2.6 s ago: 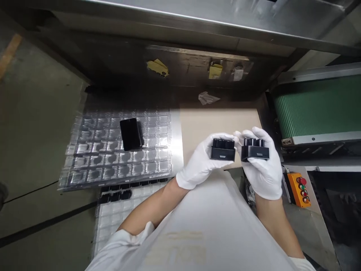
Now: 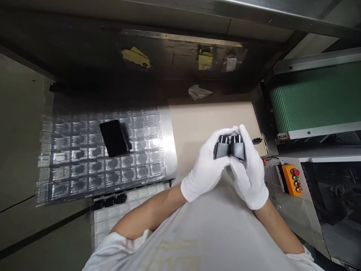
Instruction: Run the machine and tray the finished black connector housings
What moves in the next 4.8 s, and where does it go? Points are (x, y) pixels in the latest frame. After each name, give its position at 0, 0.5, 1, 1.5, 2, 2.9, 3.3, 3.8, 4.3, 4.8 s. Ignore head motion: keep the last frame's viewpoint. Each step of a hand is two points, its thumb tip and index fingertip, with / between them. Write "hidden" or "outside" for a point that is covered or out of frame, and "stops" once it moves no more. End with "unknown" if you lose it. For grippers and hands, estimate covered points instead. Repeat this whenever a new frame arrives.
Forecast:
black connector housing: (222, 148) (224, 154) (220, 163) (220, 162) (219, 161) (213, 148) (212, 161) (215, 166) stops
black connector housing: (237, 148) (241, 154) (249, 168) (246, 167) (244, 165) (239, 153) (237, 161) (243, 165) (238, 195) (240, 182)
left hand: (229, 160)/(236, 133) (233, 166)/(233, 132) (231, 172)/(220, 135) (233, 170)/(219, 134) (230, 167)/(218, 133) (213, 146)/(220, 140) (226, 170)/(227, 157) (224, 169)/(230, 163) (221, 169)/(230, 160) (219, 163)/(227, 163)
right hand: (232, 157)/(240, 125) (232, 161)/(243, 140) (237, 168)/(262, 143) (237, 167)/(261, 143) (236, 162)/(257, 140) (239, 151)/(234, 143) (237, 152)/(227, 154) (245, 157)/(235, 163) (225, 191)/(210, 173) (226, 184)/(225, 181)

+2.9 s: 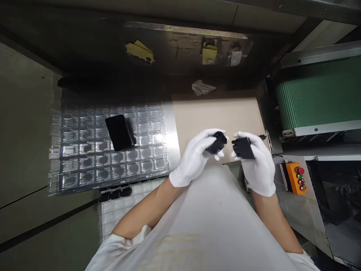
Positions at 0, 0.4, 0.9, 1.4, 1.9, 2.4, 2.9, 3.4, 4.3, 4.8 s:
black connector housing: (217, 143) (215, 156) (218, 161) (219, 161) (217, 159) (217, 162) (224, 144) (246, 129) (251, 131) (251, 131)
black connector housing: (243, 148) (241, 156) (246, 160) (241, 189) (243, 177) (237, 175) (256, 149) (254, 128) (257, 135) (257, 135)
left hand: (218, 139)/(224, 135) (230, 164)/(231, 151) (228, 163)/(235, 157) (225, 163)/(235, 154) (223, 157)/(232, 157) (223, 160)/(231, 163) (228, 149)/(223, 147) (245, 133)/(242, 131) (236, 134)/(230, 131) (244, 136)/(236, 132)
right hand: (244, 145)/(238, 138) (242, 147)/(231, 149) (250, 152)/(240, 158) (229, 185)/(214, 166) (230, 178)/(229, 175) (227, 175)/(220, 170) (251, 152)/(254, 145) (257, 132)/(257, 129) (249, 133)/(247, 134) (274, 187)/(271, 184)

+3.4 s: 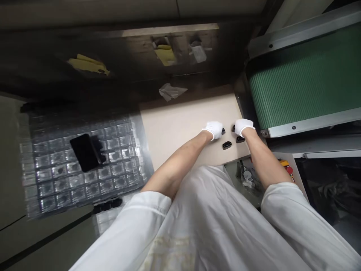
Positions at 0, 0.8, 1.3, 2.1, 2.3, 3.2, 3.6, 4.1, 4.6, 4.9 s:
black connector housing: hidden hidden hidden outside outside outside outside outside (337, 178) (194, 156)
black connector housing: hidden hidden hidden outside outside outside outside outside (301, 182) (226, 152)
left hand: (221, 135)/(219, 134) (213, 138)/(209, 134) (218, 140)/(213, 135) outside outside outside outside outside (353, 189)/(323, 179) (201, 159)/(196, 156)
right hand: (236, 132)/(237, 129) (220, 138)/(220, 138) (258, 191)/(256, 188) outside outside outside outside outside unknown

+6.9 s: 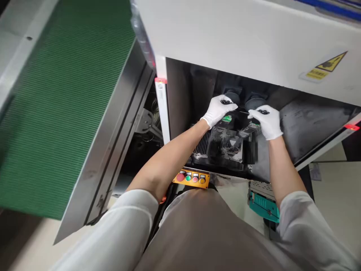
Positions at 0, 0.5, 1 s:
black connector housing: (226, 102) (228, 114) hidden
black connector housing: (262, 112) (259, 122) hidden
left hand: (236, 108)/(231, 105) (237, 117)/(233, 116) (239, 117)/(235, 120)
right hand: (249, 111)/(253, 114) (247, 119)/(252, 119) (240, 118)/(246, 125)

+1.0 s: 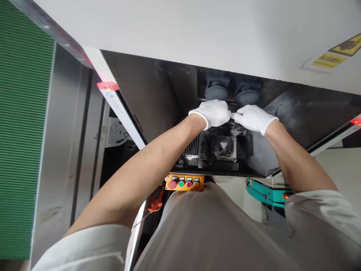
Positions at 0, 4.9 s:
left hand: (229, 115)/(224, 119) outside

